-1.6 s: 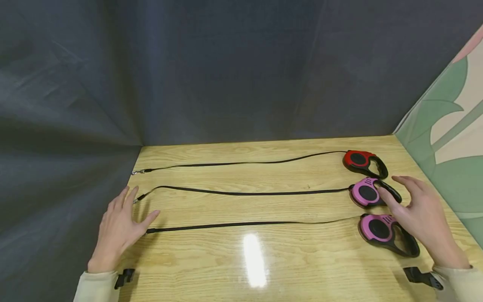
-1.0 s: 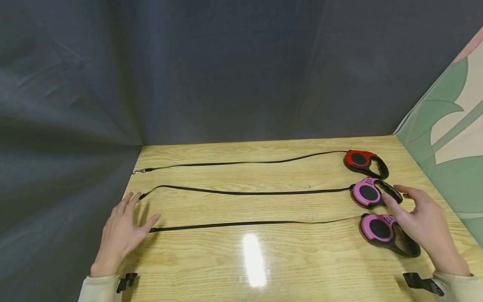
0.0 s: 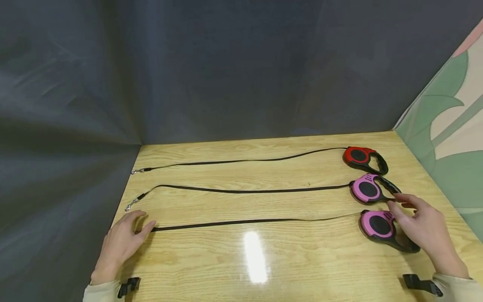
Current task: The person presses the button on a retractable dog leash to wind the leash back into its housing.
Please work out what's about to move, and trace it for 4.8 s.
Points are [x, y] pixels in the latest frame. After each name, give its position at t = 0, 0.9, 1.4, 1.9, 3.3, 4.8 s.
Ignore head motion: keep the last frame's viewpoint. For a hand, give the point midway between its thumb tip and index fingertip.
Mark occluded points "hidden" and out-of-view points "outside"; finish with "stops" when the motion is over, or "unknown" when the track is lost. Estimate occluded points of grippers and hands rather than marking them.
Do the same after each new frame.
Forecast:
pink retractable dog leash: [379, 225] [379, 225] [378, 225] [378, 226] [381, 221] [365, 213]
left hand: [156, 216] [152, 226] [148, 233] stops
right hand: [397, 200] [405, 210] [401, 213] [404, 215] [409, 208] [389, 203]

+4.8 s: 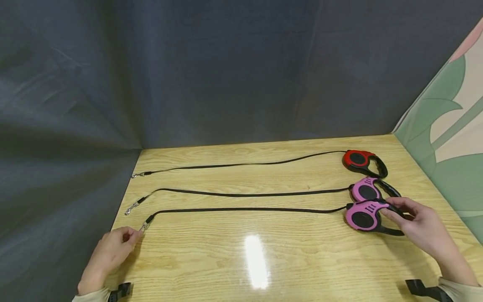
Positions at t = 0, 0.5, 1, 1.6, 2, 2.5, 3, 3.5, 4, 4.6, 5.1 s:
pink retractable dog leash: [365, 216] [364, 210] [365, 212] [368, 214] [368, 211] [371, 210] [375, 211] [377, 210] [374, 210] [372, 208] [372, 205]
left hand: [145, 236] [149, 227] [144, 223] [133, 220] [131, 218] [128, 215] [122, 214] [118, 213] [125, 209] [127, 210] [129, 210]
right hand: [389, 206] [387, 209] [386, 207] [390, 209] [392, 208] [394, 208] [397, 209] [402, 209] [405, 207] [398, 202] [399, 197]

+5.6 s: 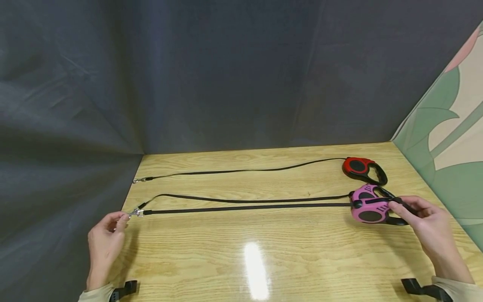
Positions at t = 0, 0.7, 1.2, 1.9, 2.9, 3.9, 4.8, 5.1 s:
pink retractable dog leash: [370, 211] [367, 210] [365, 210] [365, 211] [361, 211] [358, 211] stops
left hand: [132, 215] [134, 215] [137, 215] [139, 217] [142, 218] [144, 219] stops
right hand: [396, 203] [394, 202] [392, 202] [391, 202] [386, 202] [382, 202] stops

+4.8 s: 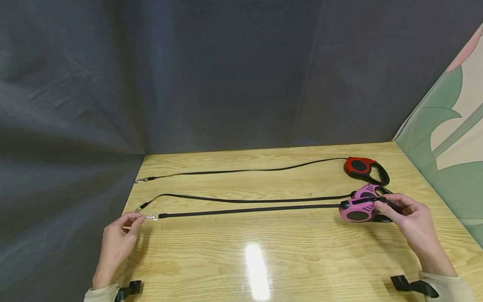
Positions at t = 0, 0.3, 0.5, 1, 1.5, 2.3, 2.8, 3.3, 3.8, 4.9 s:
pink retractable dog leash: [358, 211] [357, 211] [356, 211] [354, 212] [352, 211] [351, 210] [349, 210] [348, 210] [348, 210] [344, 210]
left hand: [148, 218] [149, 218] [150, 218] [150, 219] [151, 219] [153, 219] [155, 218] [157, 218] stops
right hand: [382, 202] [382, 203] [380, 203] [376, 202] [375, 202] [373, 200] [371, 200] [370, 201] [369, 201] [366, 200]

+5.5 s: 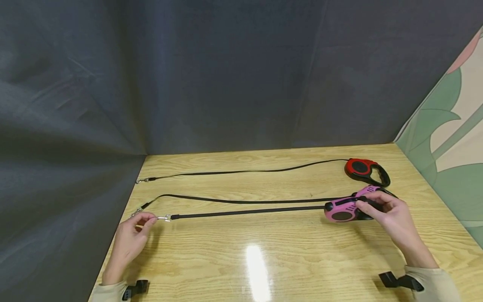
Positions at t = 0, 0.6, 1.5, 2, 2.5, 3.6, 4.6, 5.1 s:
pink retractable dog leash: [343, 211] [343, 211] [341, 211] [339, 211] [336, 211] [331, 213] [328, 212] [326, 212]
left hand: [161, 218] [161, 218] [166, 219] [167, 219] [168, 219] [169, 220] stops
right hand: [364, 201] [364, 202] [363, 202] [360, 202] [357, 202] [352, 203] [348, 202] [345, 202]

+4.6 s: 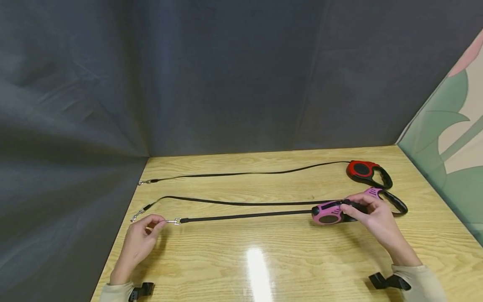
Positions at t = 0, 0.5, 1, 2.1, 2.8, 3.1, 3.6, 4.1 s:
pink retractable dog leash: [329, 214] [327, 213] [327, 214] [326, 215] [324, 217] [322, 217] stops
right hand: [349, 204] [347, 204] [346, 205] [345, 207] [342, 207] [340, 207] [338, 208] [336, 208]

